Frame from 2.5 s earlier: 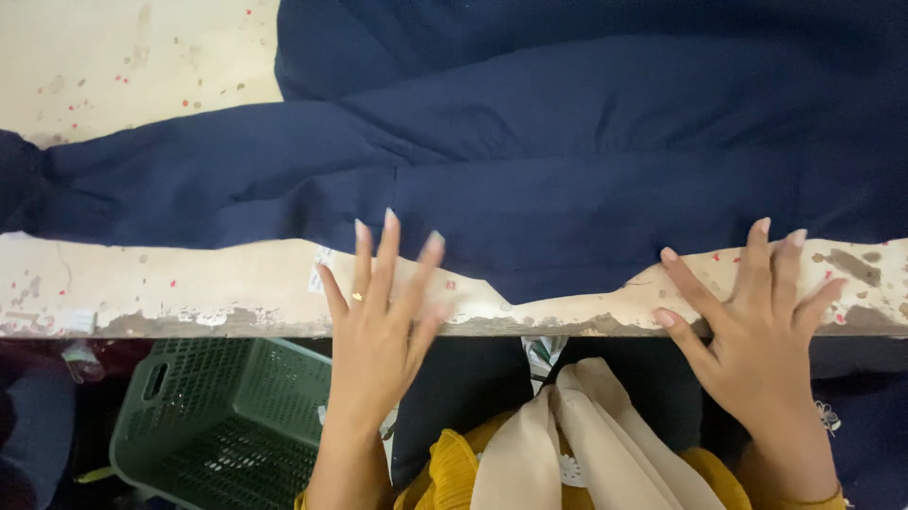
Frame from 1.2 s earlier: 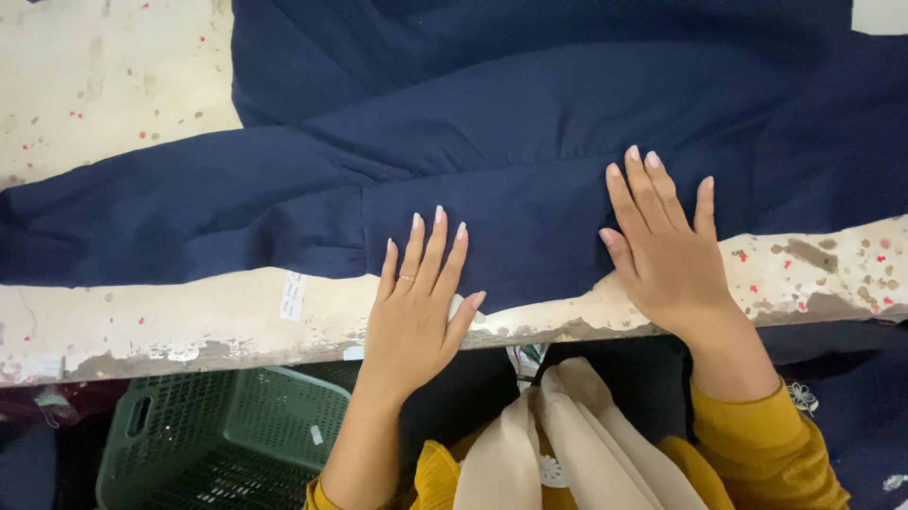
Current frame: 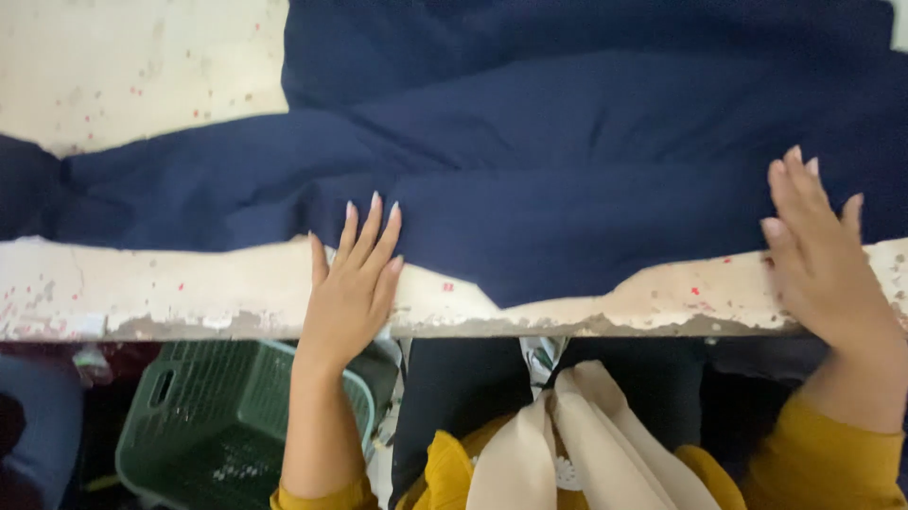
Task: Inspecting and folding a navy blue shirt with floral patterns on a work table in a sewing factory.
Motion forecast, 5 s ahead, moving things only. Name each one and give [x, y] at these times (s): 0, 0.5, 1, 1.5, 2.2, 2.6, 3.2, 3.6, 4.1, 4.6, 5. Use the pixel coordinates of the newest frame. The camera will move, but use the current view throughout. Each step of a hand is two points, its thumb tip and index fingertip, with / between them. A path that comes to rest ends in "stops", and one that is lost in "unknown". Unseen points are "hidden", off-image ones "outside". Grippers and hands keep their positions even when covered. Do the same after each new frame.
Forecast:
navy blue shirt with white embroidered flowers: [567, 142] [567, 142] [564, 64] [564, 42] [558, 50] [564, 174] [554, 104] [553, 99] [552, 99] [553, 109] [547, 109]
left hand: [398, 261]/[399, 209] [394, 271]/[392, 240] [376, 97]/[374, 110] [379, 92]/[390, 101] [392, 108]/[390, 113] [295, 265]/[288, 265] [403, 136]/[396, 124] [489, 192]/[515, 164] [553, 170]/[539, 152] [572, 245]/[571, 192] [583, 255]/[589, 192]
right hand: [774, 222]/[779, 164] [797, 259]/[787, 238] [831, 59]/[821, 61] [804, 92]/[800, 77] [783, 105]/[790, 88] [871, 243]/[883, 254] [739, 129]/[697, 100] [624, 155]/[622, 149] [608, 161]/[604, 151] [580, 253]/[582, 193] [625, 209]/[609, 174]

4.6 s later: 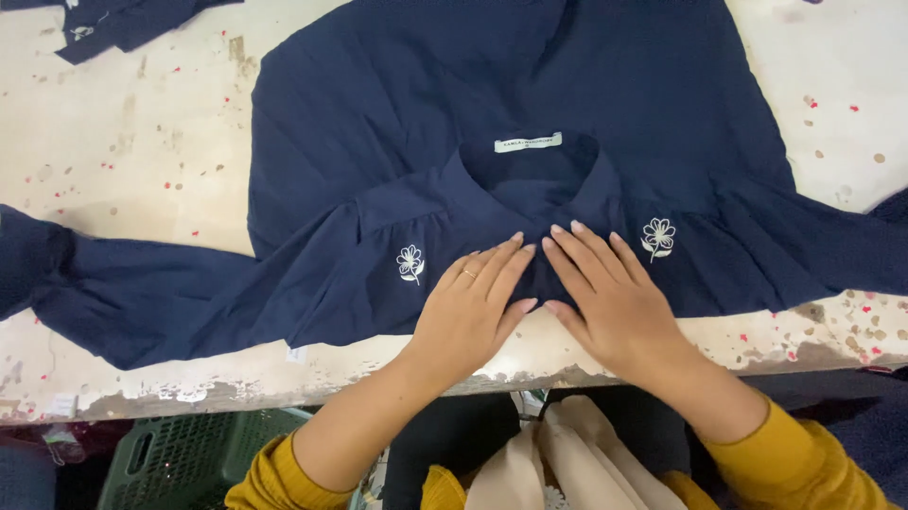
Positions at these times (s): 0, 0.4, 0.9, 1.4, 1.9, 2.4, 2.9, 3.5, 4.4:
navy blue shirt with white embroidered flowers: [511, 170] [505, 170] [505, 170] [505, 170] [500, 165] [498, 161] [502, 165] [507, 162] [511, 124]
left hand: [537, 301]/[532, 249] [549, 309]/[549, 248] [555, 321]/[547, 247] [556, 323]/[547, 248] [556, 322]/[545, 245] [557, 323]/[545, 244] [559, 327]/[545, 245] [367, 194]/[373, 185] [263, 218]/[254, 228]
right hand: [547, 305]/[544, 248] [584, 264]/[568, 229] [572, 220]/[584, 153] [620, 183]/[609, 157] [611, 161]/[613, 149] [612, 161]/[619, 161] [579, 200]/[597, 145] [687, 142]/[687, 140] unknown

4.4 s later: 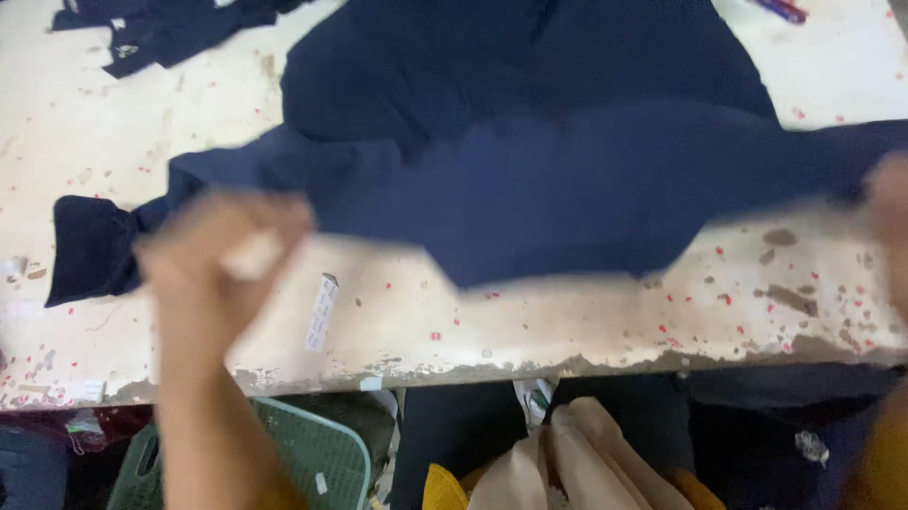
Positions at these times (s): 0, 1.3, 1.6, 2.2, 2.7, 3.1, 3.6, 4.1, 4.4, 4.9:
navy blue shirt with white embroidered flowers: [525, 135] [545, 219] [545, 219] [545, 219] [542, 206] [518, 162] [487, 136] [482, 137] [481, 138] [613, 151]
left hand: [301, 214]/[293, 223] [613, 436]/[610, 358] [591, 433]/[619, 368] [565, 451]/[589, 378] [493, 335]/[476, 273] [458, 233]/[441, 180] [464, 257]/[461, 205] [286, 225]/[264, 230] [295, 180]/[281, 200] [705, 292]/[700, 213]

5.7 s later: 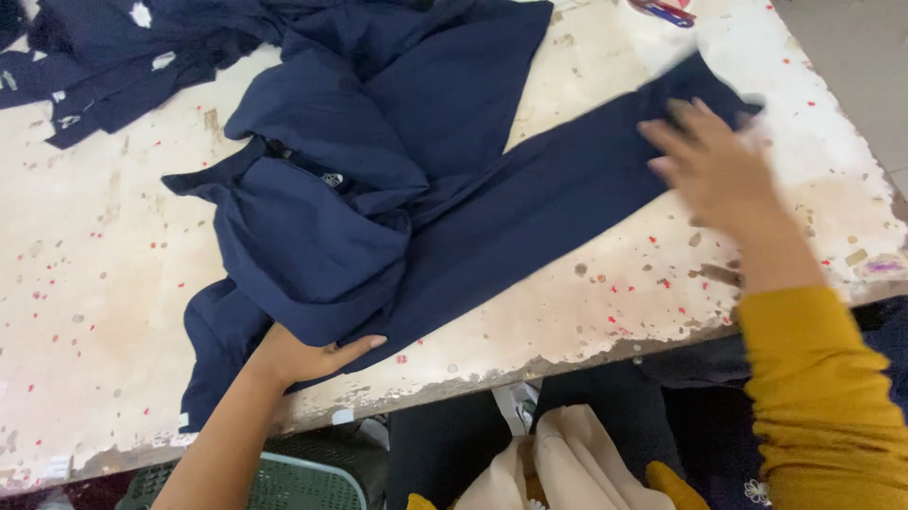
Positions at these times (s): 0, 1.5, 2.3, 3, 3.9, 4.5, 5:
navy blue shirt with white embroidered flowers: [383, 213] [389, 212] [403, 211] [398, 212] [398, 226] [404, 228] [406, 226]
left hand: [381, 342]/[333, 348] [352, 331]/[351, 273] [370, 319]/[343, 272] [488, 264]/[465, 215] [541, 243]/[554, 229] [578, 268]/[579, 244] [590, 284]/[570, 258]
right hand: [651, 169]/[641, 129] [785, 250]/[789, 263] [856, 200]/[862, 145] [803, 187]/[807, 145] [696, 263]/[686, 266] [631, 260]/[631, 257] [656, 248]/[618, 219]

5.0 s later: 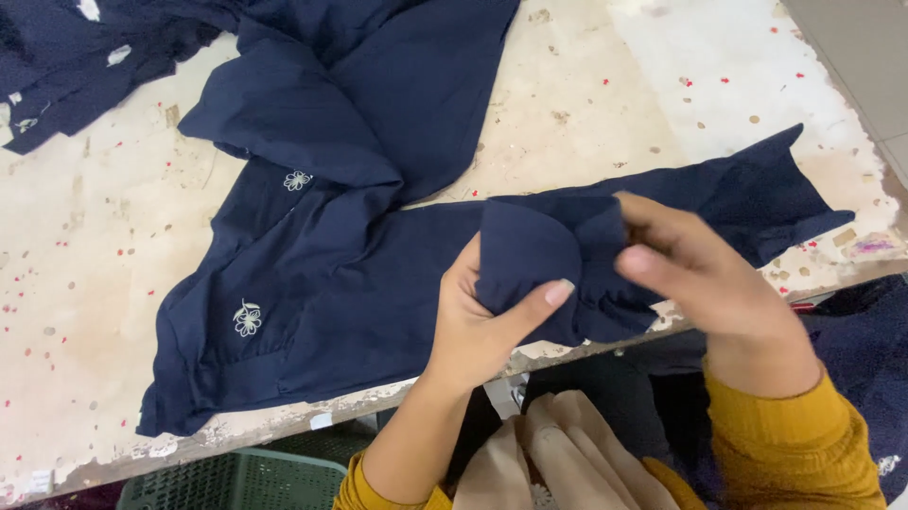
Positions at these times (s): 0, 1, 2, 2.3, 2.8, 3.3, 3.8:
navy blue shirt with white embroidered flowers: [369, 227] [390, 218] [388, 209] [391, 202] [390, 210] [385, 209] [379, 222]
left hand: [558, 287]/[537, 258] [362, 253]/[271, 225] [387, 318]/[343, 273] [387, 317]/[343, 272] [388, 317]/[344, 271] [389, 318]/[344, 272] [391, 327]/[346, 279]
right hand: [626, 246]/[589, 213] [897, 189]/[888, 180] [790, 181]/[784, 165] [821, 198]/[797, 172] [788, 201]/[792, 190] [774, 201]/[782, 184] [688, 181]/[694, 135]

